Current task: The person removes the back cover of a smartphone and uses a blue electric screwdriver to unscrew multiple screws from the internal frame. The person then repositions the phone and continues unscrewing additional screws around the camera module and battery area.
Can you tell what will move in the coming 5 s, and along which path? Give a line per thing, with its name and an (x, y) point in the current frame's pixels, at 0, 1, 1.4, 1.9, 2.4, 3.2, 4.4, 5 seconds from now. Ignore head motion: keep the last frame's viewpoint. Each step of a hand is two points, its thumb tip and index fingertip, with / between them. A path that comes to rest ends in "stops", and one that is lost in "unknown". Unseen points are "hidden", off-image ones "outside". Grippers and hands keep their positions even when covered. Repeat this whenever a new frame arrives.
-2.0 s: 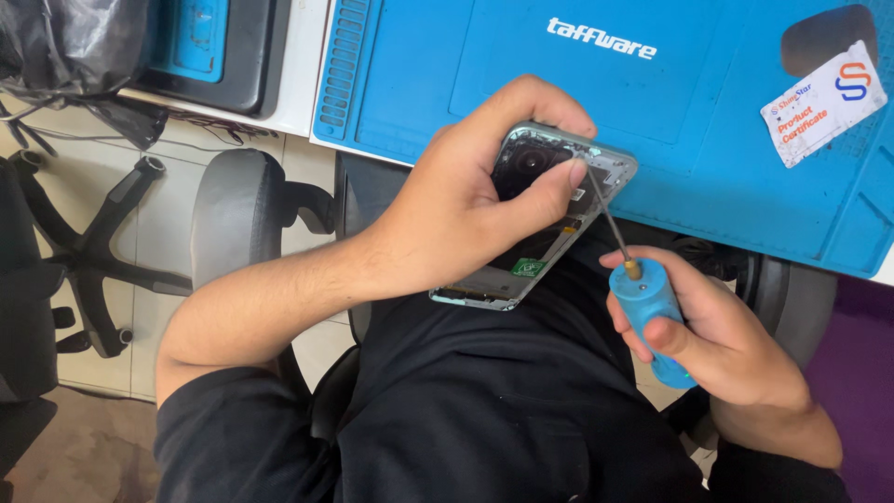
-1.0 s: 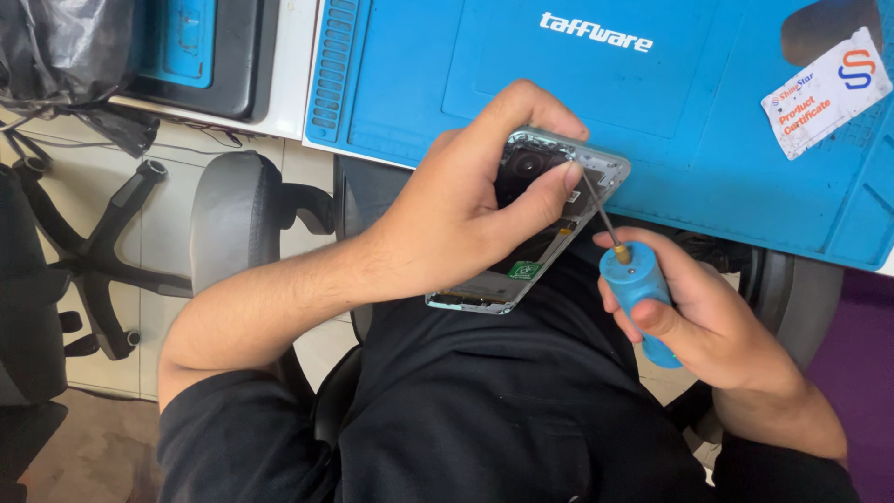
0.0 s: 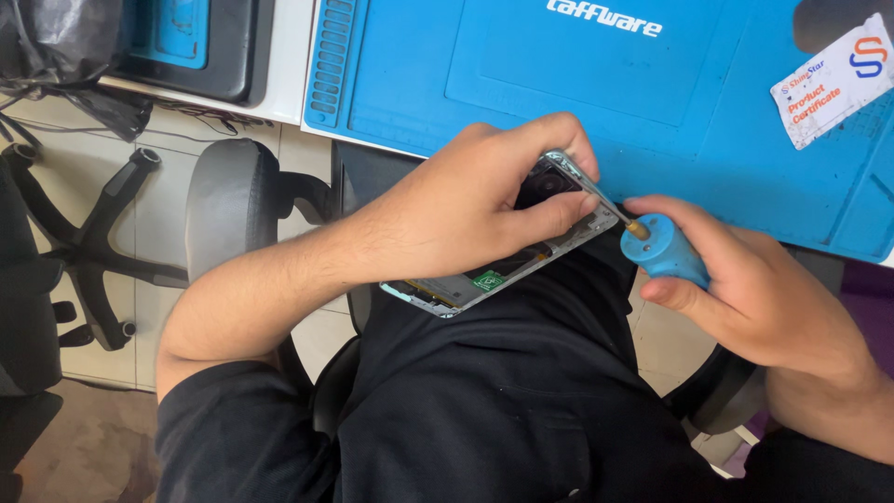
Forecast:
smartphone without back cover: (503, 238) (505, 233) (509, 237) (556, 260) (612, 156) (619, 103) (619, 103) (648, 107)
blue electric screwdriver: (662, 251) (692, 267) (726, 271) (684, 217) (783, 203) (749, 229) (773, 211) (788, 146)
left hand: (591, 211)/(587, 187) (586, 199)/(584, 172) (586, 206)/(583, 168) (600, 204)/(594, 172) (555, 184)/(588, 102) (615, 79)/(691, 9) outside (552, 152)/(687, 38)
right hand: (634, 287)/(629, 212) (665, 304)/(661, 225) (692, 311)/(673, 221) (630, 225)/(667, 146) (746, 202)/(797, 126) (695, 250)/(714, 186) (764, 188)/(752, 122) (717, 138)/(765, 48)

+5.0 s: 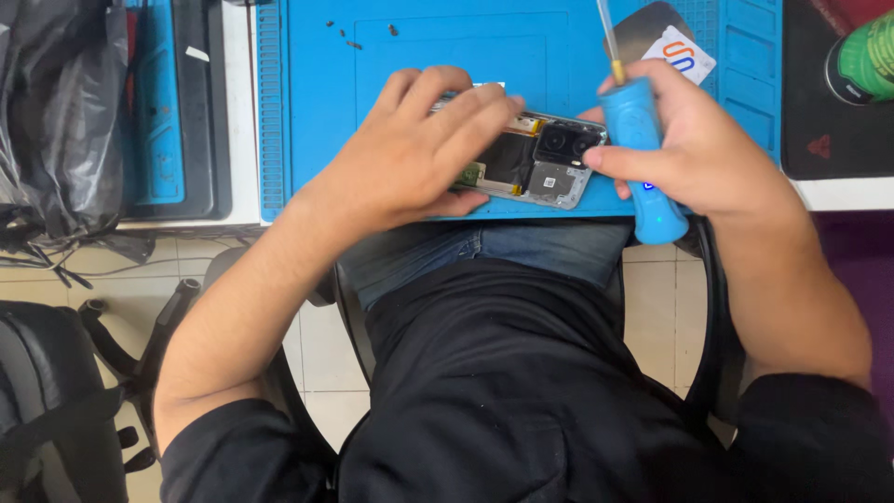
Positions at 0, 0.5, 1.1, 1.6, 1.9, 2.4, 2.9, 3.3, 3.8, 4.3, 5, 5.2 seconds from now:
smartphone without back cover: (513, 151) (527, 51) (445, 78) (448, 79) (452, 83) (454, 85) (433, 97) (430, 101) (442, 103) (455, 98) (440, 96) (446, 98)
blue electric screwdriver: (638, 147) (642, 129) (620, 253) (617, 291) (616, 285) (618, 279) (607, 271) (605, 264) (605, 256) (609, 249) (612, 263) (611, 263)
left hand: (467, 200)/(508, 102) (494, 134)/(405, 28) (496, 190)/(396, 71) (492, 177)/(385, 74) (499, 175)/(385, 75) (502, 179)/(388, 76) (508, 168)/(397, 93) (505, 166)/(396, 100) (506, 169)/(437, 106) (493, 163)/(468, 99) (481, 156)/(482, 97) (487, 159)/(500, 114)
right hand: (582, 157)/(592, 86) (590, 118)/(638, 51) (609, 270)/(576, 207) (614, 317)/(572, 252) (618, 306)/(572, 247) (617, 298)/(580, 240) (600, 291)/(573, 227) (592, 285)/(571, 220) (587, 280)/(576, 212) (595, 273)/(583, 201) (597, 288)/(577, 220) (597, 286)/(579, 220)

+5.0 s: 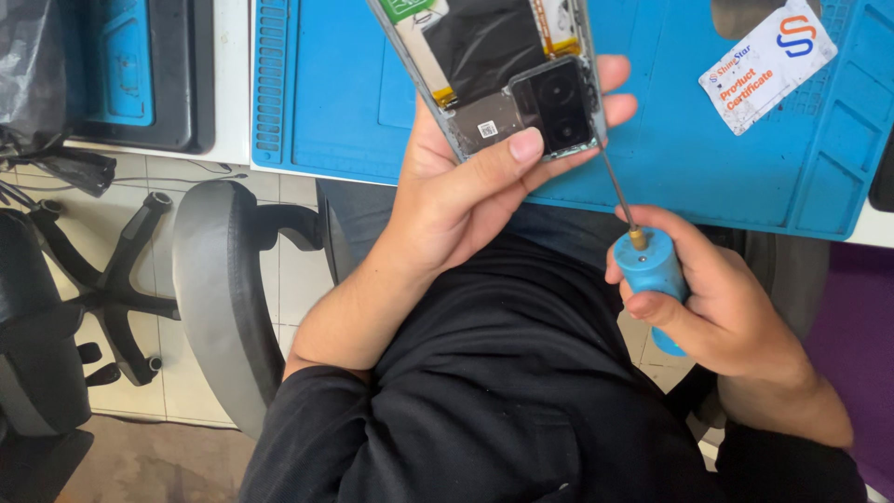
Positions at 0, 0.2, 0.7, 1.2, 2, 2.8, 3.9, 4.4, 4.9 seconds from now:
smartphone without back cover: (489, 42) (497, 46) (499, 52) (504, 55) (523, 58) (546, 63) (489, 74) (538, 63) (565, 49)
blue electric screwdriver: (652, 275) (652, 275) (648, 266) (649, 264) (650, 261) (655, 257) (642, 280) (677, 264) (714, 254)
left hand: (530, 137)/(545, 47) (537, 142)/(566, 77) (540, 147)/(570, 94) (548, 152)/(579, 95) (562, 158)/(592, 102) (578, 172)/(611, 106) (541, 129)/(562, 77) (558, 106)/(554, 46) (549, 48)/(527, 34)
right hand: (628, 301)/(621, 214) (630, 299)/(623, 214) (629, 294)/(624, 204) (630, 287)/(627, 200) (635, 287)/(632, 193) (641, 289)/(642, 189) (629, 303)/(606, 220) (660, 290)/(652, 199) (684, 265)/(687, 182)

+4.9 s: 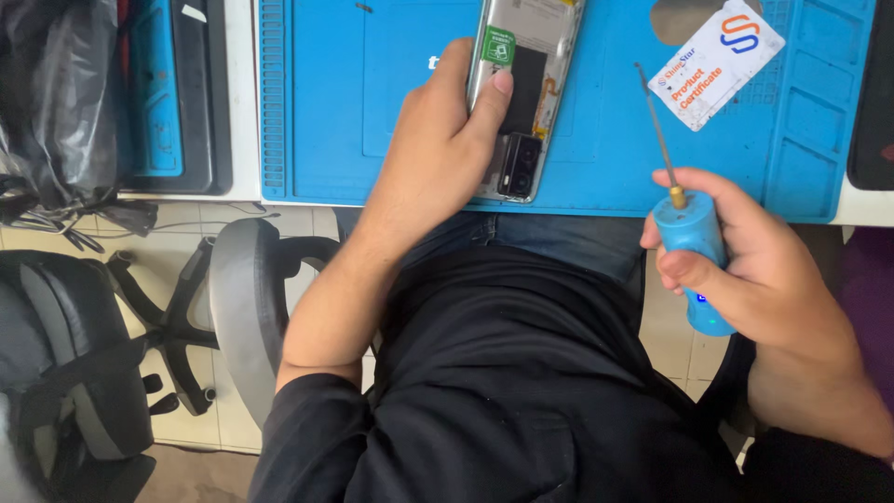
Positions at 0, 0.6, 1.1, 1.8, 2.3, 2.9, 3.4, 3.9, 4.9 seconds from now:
smartphone without back cover: (518, 77) (516, 79) (516, 79) (516, 79) (516, 79) (516, 79) (532, 60) (502, 67) (438, 62)
blue electric screwdriver: (693, 247) (630, 276) (611, 289) (669, 266) (693, 235) (695, 210) (670, 153) (683, 173) (625, 277)
left hand: (506, 78)/(491, 69) (511, 245)/(541, 203) (471, 265)/(474, 237) (379, 48)/(362, 42) unknown
right hand: (665, 260)/(660, 183) (611, 322)/(581, 240) (599, 338)/(563, 253) (643, 300)/(619, 213) (673, 241)/(655, 166) (700, 155)/(650, 96) (697, 90)/(635, 42) (717, 151)/(657, 76) (636, 290)/(592, 212)

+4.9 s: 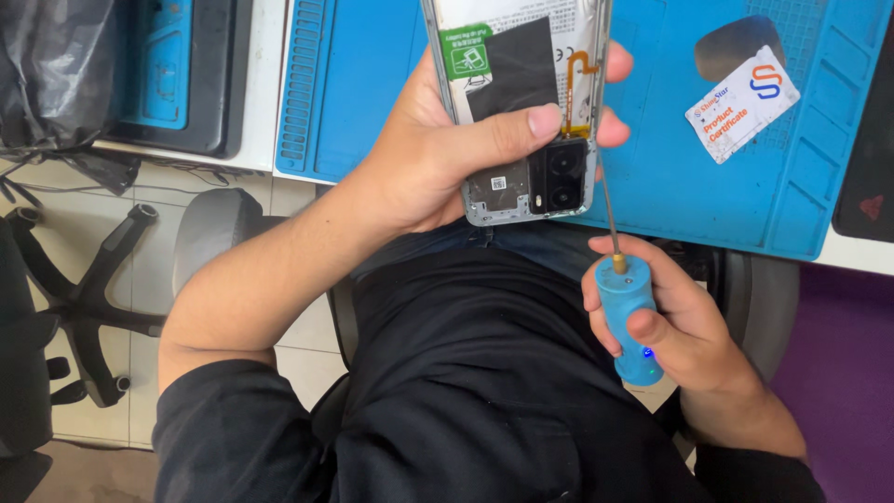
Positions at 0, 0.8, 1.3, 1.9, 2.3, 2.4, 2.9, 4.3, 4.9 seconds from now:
smartphone without back cover: (521, 70) (517, 81) (518, 87) (527, 94) (530, 99) (529, 99) (530, 99) (507, 95) (522, 116)
blue electric screwdriver: (627, 305) (624, 299) (623, 295) (625, 293) (627, 292) (627, 291) (630, 289) (622, 293) (614, 291)
left hand: (551, 118)/(571, 31) (550, 123)/(565, 52) (552, 132)/(569, 59) (559, 143)/(579, 71) (565, 147)/(585, 79) (565, 145)/(585, 79) (565, 144)/(585, 80) (564, 117)/(572, 89) (571, 147)/(581, 117)
right hand: (643, 317)/(595, 243) (640, 314)/(597, 239) (637, 311)/(600, 233) (639, 309)/(605, 231) (642, 307)/(608, 229) (640, 306)/(609, 229) (644, 304)/(611, 227) (626, 317)/(602, 231) (623, 316)/(599, 229)

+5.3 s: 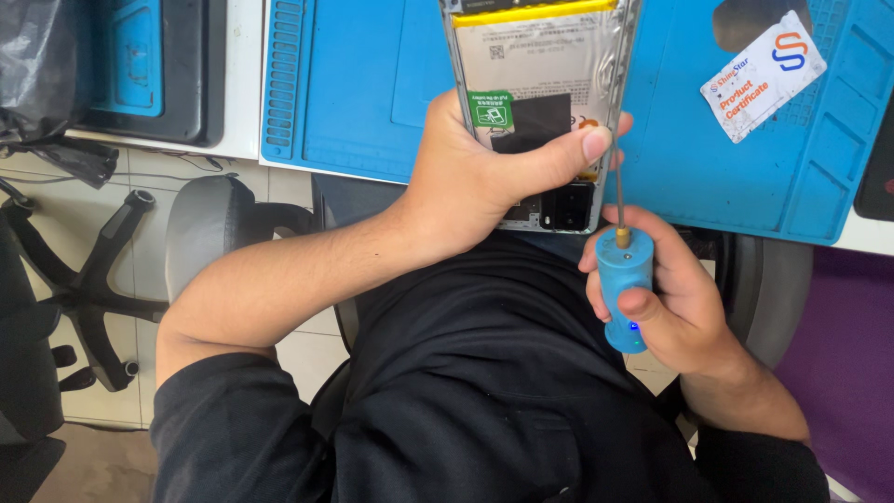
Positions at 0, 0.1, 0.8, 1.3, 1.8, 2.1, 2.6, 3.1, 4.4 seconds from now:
smartphone without back cover: (542, 101) (546, 103) (562, 105) (535, 110) (540, 119) (535, 123) (531, 126) (541, 131) (526, 100)
blue electric screwdriver: (626, 275) (629, 273) (654, 270) (633, 275) (627, 272) (614, 264) (614, 265) (620, 261) (636, 272)
left hand: (595, 142)/(601, 110) (595, 146)/(603, 114) (595, 145)/(584, 80) (580, 128)/(538, 53) (585, 140)/(554, 78) (584, 135)/(553, 83) (586, 132)/(557, 88) (592, 141)/(554, 88) (571, 116)/(526, 38)
right hand: (637, 301)/(613, 210) (639, 299)/(614, 207) (669, 289)/(641, 200) (634, 300)/(614, 210) (627, 295)/(608, 205) (606, 284)/(608, 200) (602, 282)/(607, 202) (606, 277)/(617, 197) (645, 292)/(622, 208)

